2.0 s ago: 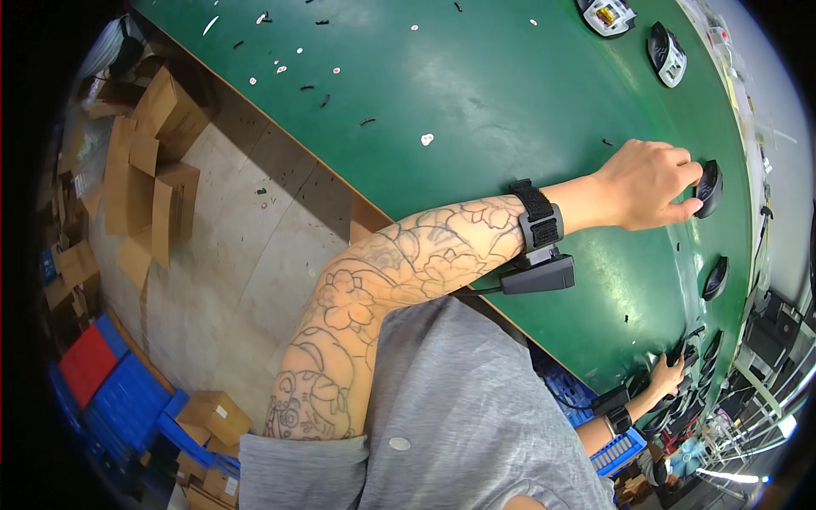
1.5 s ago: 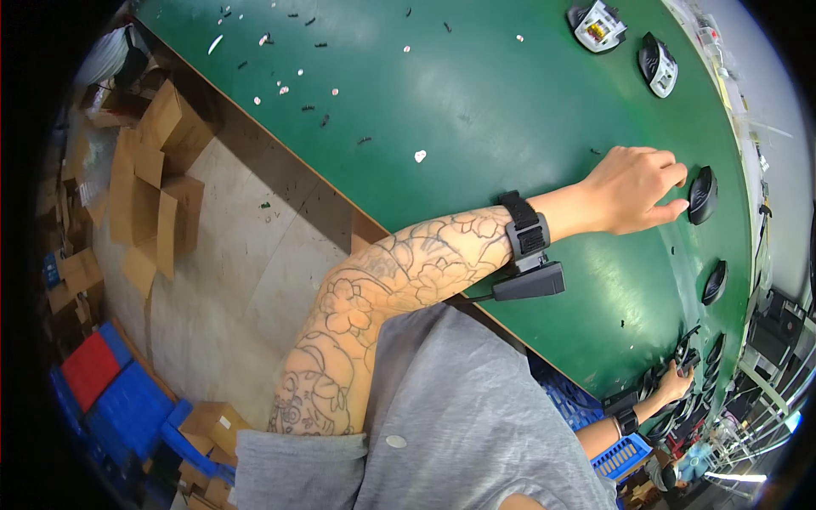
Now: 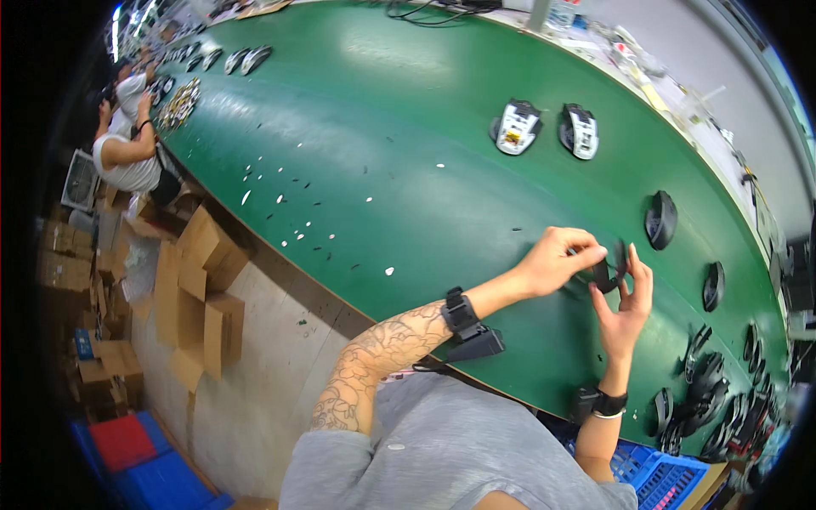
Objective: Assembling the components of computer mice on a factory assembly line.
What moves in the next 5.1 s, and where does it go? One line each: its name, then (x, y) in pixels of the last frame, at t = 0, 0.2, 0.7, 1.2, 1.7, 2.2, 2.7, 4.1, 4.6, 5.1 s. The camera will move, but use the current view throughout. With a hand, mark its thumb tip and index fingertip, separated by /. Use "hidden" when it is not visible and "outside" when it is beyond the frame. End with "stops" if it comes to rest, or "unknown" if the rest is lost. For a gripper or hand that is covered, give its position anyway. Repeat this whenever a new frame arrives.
black mouse top cover: (611, 270) (618, 255) (645, 254) (642, 262) (639, 259) (638, 256) (640, 264) (626, 266) (615, 257) (614, 256)
open mouse body, white interior: (579, 131) (579, 131) (575, 128) (614, 136) (354, 200) (219, 144) stops
mouse body with yellow component: (516, 127) (516, 127) (516, 127) (516, 127) (516, 127) (516, 127) (541, 124) (590, 169) (610, 195) (602, 183)
left hand: (598, 252)/(597, 259) (594, 215)/(581, 191) (586, 139)/(551, 98) (597, 160)/(588, 105) (368, 214)/(328, 189) (420, 138)/(387, 105) (573, 174)/(547, 118) (583, 193)/(579, 146) (593, 210)/(604, 180) (599, 200)/(589, 173)
right hand: (592, 289)/(628, 250) (605, 272)/(628, 247) (630, 268)/(649, 252) (632, 271)/(650, 256) (633, 272)/(646, 256) (632, 268)/(643, 252) (626, 272)/(644, 255) (626, 270)/(656, 257) (613, 281)/(634, 252) (611, 279)/(634, 252)

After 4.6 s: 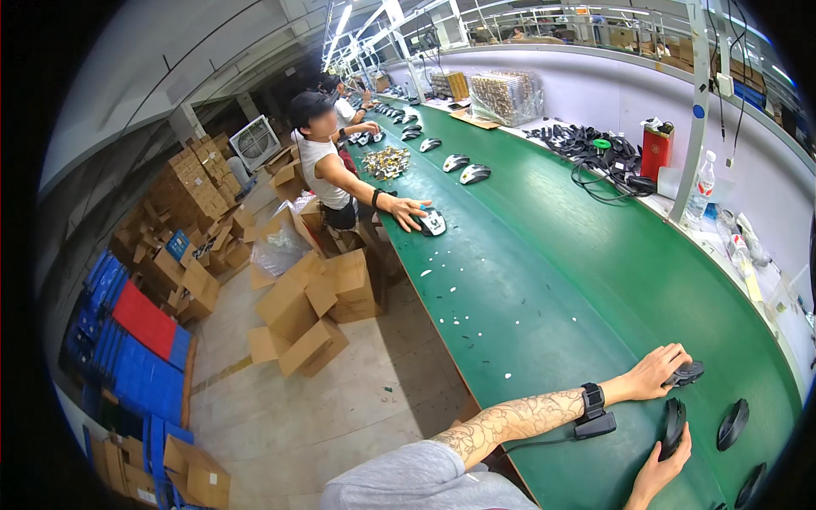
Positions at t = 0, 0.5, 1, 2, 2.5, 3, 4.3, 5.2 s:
black mouse top cover: (672, 428) (672, 429) (683, 420) (664, 415) (662, 414) (668, 414) (656, 415) (655, 415)
mouse body with yellow component: (685, 374) (682, 362) (657, 386) (652, 414) (652, 416) (657, 416) (645, 418) (646, 414)
left hand: (669, 386)/(685, 361) (676, 377)/(676, 353) (652, 383)/(666, 381) (653, 397)/(669, 396) (660, 399)/(670, 390) (657, 388)/(672, 392) (653, 390)/(663, 393) (659, 413)/(663, 389)
right hand: (663, 449)/(688, 426) (662, 448)/(689, 427) (669, 442)/(696, 424) (647, 444)/(678, 424) (646, 444)/(676, 420) (653, 443)/(683, 421) (640, 447)/(670, 421) unknown

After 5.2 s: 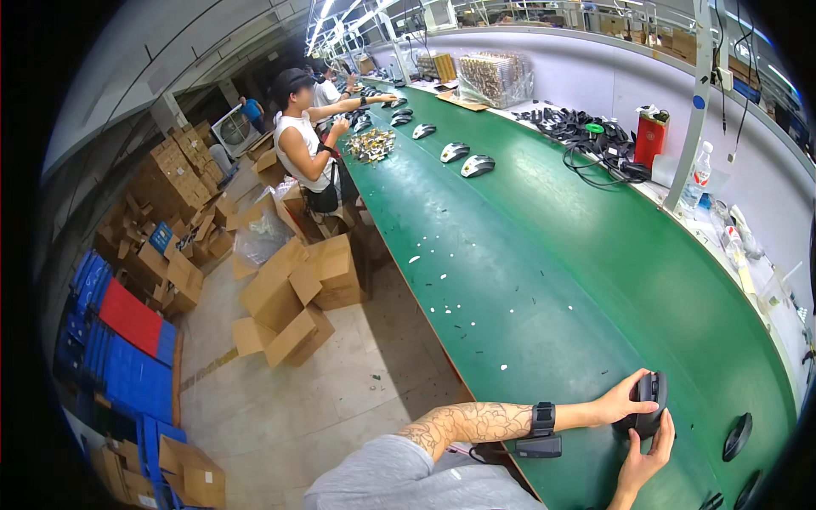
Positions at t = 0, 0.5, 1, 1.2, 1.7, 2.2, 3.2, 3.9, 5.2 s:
black mouse top cover: (651, 404) (649, 404) (648, 408) (635, 393) (645, 398) (643, 401) (648, 402) stops
mouse body with yellow component: (643, 404) (640, 406) (640, 408) (631, 393) (638, 398) (636, 401) (643, 403) (649, 409) (640, 408)
left hand: (655, 403)/(658, 378) (650, 381)/(654, 379) (654, 414)/(655, 380) (641, 402)/(636, 366) (639, 407)/(645, 373) (629, 356)/(641, 374) (636, 366)/(646, 361) (635, 373)/(647, 363) (646, 420)/(654, 396)

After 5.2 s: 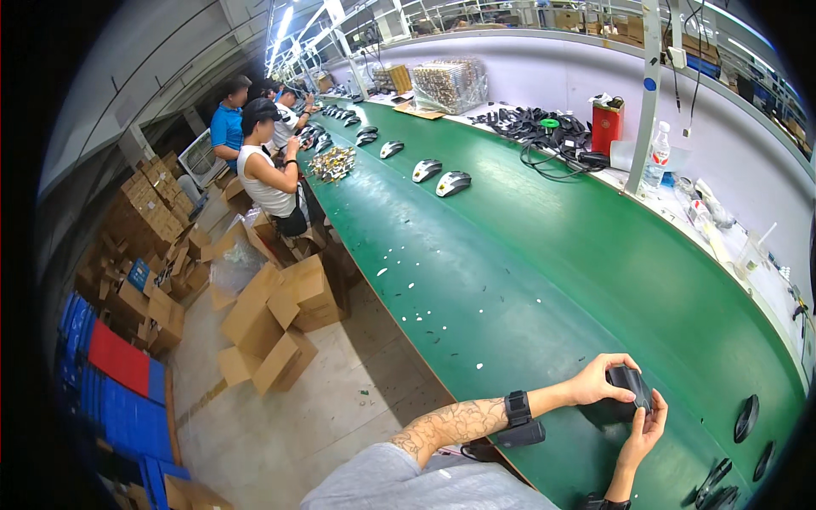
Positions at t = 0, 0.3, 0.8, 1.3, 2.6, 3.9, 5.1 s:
black mouse top cover: (634, 388) (637, 399) (650, 386) (650, 384) (711, 379) stops
mouse body with yellow component: (625, 389) (631, 401) (646, 391) (646, 387) (707, 382) stops
left hand: (633, 399)/(638, 375) (635, 401)/(640, 383) (619, 367)/(625, 377) (622, 371)/(619, 388) (621, 386)/(619, 400) (637, 376)/(644, 381) (638, 382)/(648, 384)
right hand: (641, 406)/(653, 393) (637, 410)/(647, 401) (636, 404)/(647, 385) (635, 400)/(636, 389) (691, 418)/(713, 408) (636, 412)/(664, 383) (630, 416)/(647, 396)

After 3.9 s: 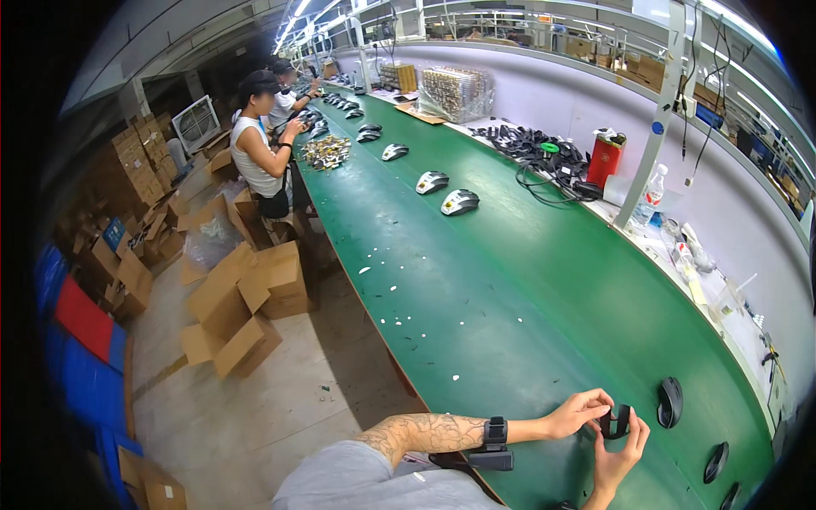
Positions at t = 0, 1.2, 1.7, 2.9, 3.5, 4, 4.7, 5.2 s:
right hand: (601, 437)/(631, 411) (596, 440)/(614, 422) (594, 443)/(610, 424) (594, 444)/(607, 425) (595, 443)/(623, 416) stops

